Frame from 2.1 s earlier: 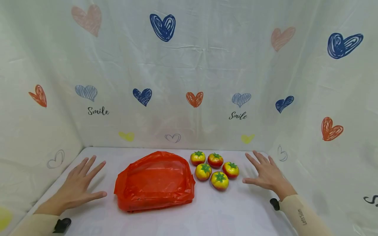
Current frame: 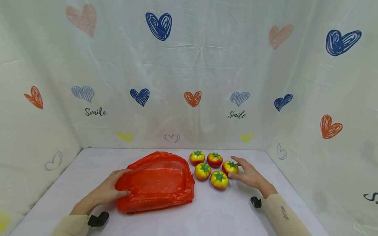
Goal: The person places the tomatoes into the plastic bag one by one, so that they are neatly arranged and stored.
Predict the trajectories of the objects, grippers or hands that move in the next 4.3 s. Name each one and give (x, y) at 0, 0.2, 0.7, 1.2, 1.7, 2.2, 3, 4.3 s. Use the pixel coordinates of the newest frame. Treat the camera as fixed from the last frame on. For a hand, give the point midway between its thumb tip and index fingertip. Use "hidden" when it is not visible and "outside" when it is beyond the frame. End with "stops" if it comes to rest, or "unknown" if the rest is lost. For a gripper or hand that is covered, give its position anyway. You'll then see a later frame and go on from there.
yellow and red tomato: (230, 170) (230, 170) (230, 170) (230, 169) (230, 170) (230, 170) (232, 163) (207, 153)
right hand: (229, 167) (229, 167) (228, 167) (228, 168) (228, 169) (227, 169) (230, 163) (204, 154)

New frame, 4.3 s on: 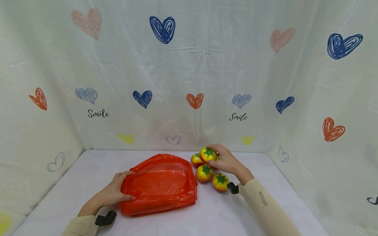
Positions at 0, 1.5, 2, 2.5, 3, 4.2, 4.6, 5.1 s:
yellow and red tomato: (209, 155) (166, 161) (155, 166) (147, 173) (146, 175) stops
right hand: (205, 156) (161, 164) (151, 169) (142, 176) (140, 177) (139, 178) (140, 177) (143, 173)

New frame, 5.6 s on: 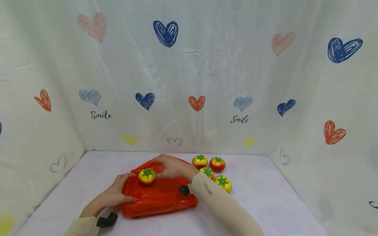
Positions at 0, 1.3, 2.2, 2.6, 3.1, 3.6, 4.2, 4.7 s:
right hand: (149, 172) (185, 176) (208, 182) (213, 182) (215, 183) stops

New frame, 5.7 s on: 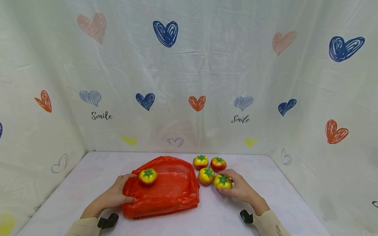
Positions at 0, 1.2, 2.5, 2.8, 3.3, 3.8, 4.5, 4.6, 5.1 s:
yellow and red tomato: (223, 183) (214, 186) (203, 181) (200, 177) (189, 172) (178, 168) (168, 168) (167, 168) (166, 170)
right hand: (217, 183) (208, 187) (197, 183) (193, 180) (182, 175) (170, 171) (161, 171) stops

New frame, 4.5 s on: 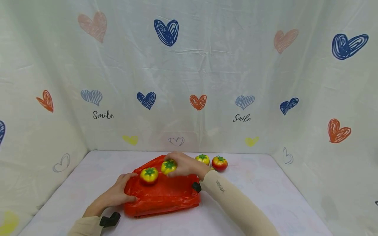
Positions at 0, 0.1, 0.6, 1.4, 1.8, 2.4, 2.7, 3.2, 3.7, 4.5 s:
right hand: (162, 170) (162, 170) (161, 172) (161, 175) (161, 175) (160, 176) (161, 174) (164, 172) (173, 171) (191, 173)

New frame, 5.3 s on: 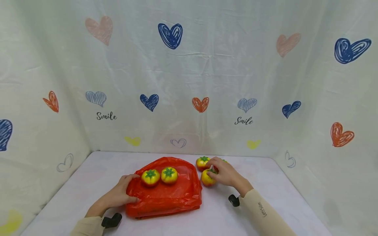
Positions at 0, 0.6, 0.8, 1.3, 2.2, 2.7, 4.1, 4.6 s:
right hand: (205, 172) (212, 167) (214, 167) (217, 166) (218, 167) (217, 167) (217, 165) (213, 162)

